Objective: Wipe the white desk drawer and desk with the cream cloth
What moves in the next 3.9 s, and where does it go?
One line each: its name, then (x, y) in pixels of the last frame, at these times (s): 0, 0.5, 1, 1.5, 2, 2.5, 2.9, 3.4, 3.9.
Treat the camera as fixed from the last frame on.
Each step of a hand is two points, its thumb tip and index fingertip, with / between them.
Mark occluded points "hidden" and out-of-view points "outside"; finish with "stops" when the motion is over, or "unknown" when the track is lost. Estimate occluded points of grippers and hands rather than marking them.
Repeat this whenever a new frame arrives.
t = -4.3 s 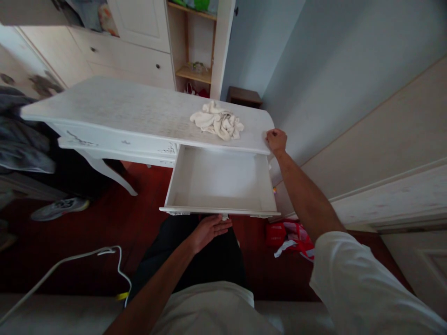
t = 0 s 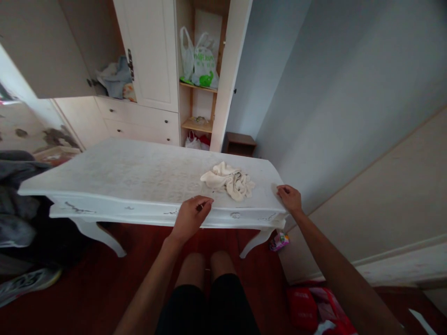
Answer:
cream cloth: (228, 181) (228, 181) (228, 181) (228, 181) (224, 180) (206, 241) (209, 228) (251, 234) (238, 231)
left hand: (211, 202)/(214, 205) (185, 174)/(188, 177) (185, 173)/(185, 177) stops
right hand: (280, 188)/(277, 189) (279, 188)/(277, 190) (279, 188)/(276, 189) (254, 176)/(256, 170) (220, 184)/(222, 172) (205, 230)/(202, 214) (213, 229)/(205, 215) (261, 233)/(254, 219) (246, 224)/(250, 216)

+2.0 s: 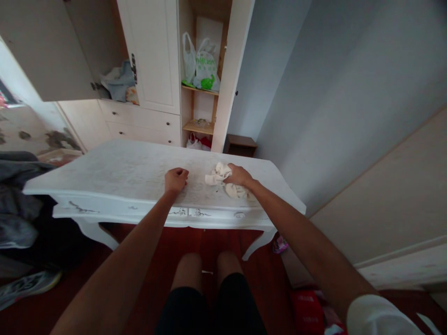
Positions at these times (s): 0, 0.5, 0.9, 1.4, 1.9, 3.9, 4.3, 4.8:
cream cloth: (226, 180) (210, 241) (212, 228) (254, 235) (242, 231) (222, 235) (189, 229) (194, 235)
right hand: (223, 183)/(224, 172) (208, 230)/(206, 214) (216, 229)/(208, 215) (265, 234)/(257, 219) (250, 223)/(253, 215) (227, 234)/(231, 226) (195, 230)/(196, 218) (198, 232)/(194, 214)

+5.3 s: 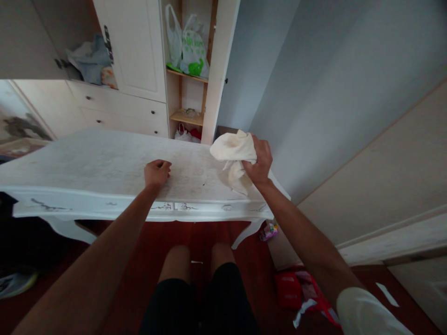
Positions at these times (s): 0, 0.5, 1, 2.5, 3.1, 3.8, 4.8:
cream cloth: (235, 156) (223, 175) (230, 175) (230, 175) (230, 175) (230, 175) (225, 172)
white desk drawer: (226, 207) (226, 207) (226, 207) (228, 230) (232, 261) (232, 299) (232, 301)
right hand: (240, 156)/(243, 137) (230, 182)/(225, 163) (243, 212)/(247, 222) (233, 229)/(227, 238) (240, 262)/(229, 272) (239, 297)/(229, 312) (227, 180)/(238, 163)

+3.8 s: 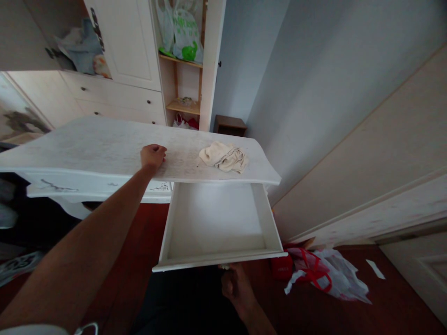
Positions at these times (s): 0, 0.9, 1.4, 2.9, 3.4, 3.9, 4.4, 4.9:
cream cloth: (223, 157) (218, 155) hidden hidden (237, 191) (189, 193) (187, 199) (190, 240)
right hand: (228, 259)/(220, 272) (218, 160)/(229, 145) unknown

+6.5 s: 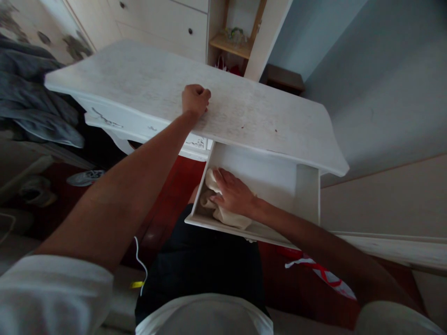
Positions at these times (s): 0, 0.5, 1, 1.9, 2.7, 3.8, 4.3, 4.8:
cream cloth: (223, 202) (249, 210) (273, 217) hidden (300, 178) (287, 212) (299, 194) (301, 237)

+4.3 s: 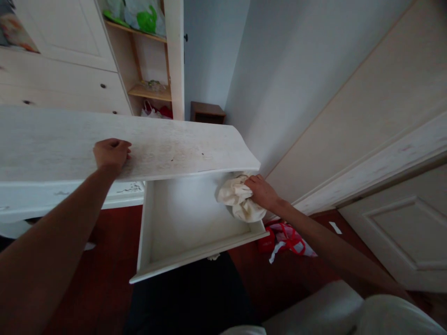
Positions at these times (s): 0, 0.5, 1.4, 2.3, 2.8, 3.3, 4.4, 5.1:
cream cloth: (240, 197) (249, 232) (148, 209) (195, 211) (219, 200) (205, 192) (229, 224) (230, 194)
right hand: (247, 190)/(245, 189) (252, 235)/(250, 234) (142, 200)/(145, 200) (191, 230)/(193, 194) (218, 196)/(220, 184) (200, 186)/(202, 178) (237, 229)/(232, 226) (226, 181)/(221, 176)

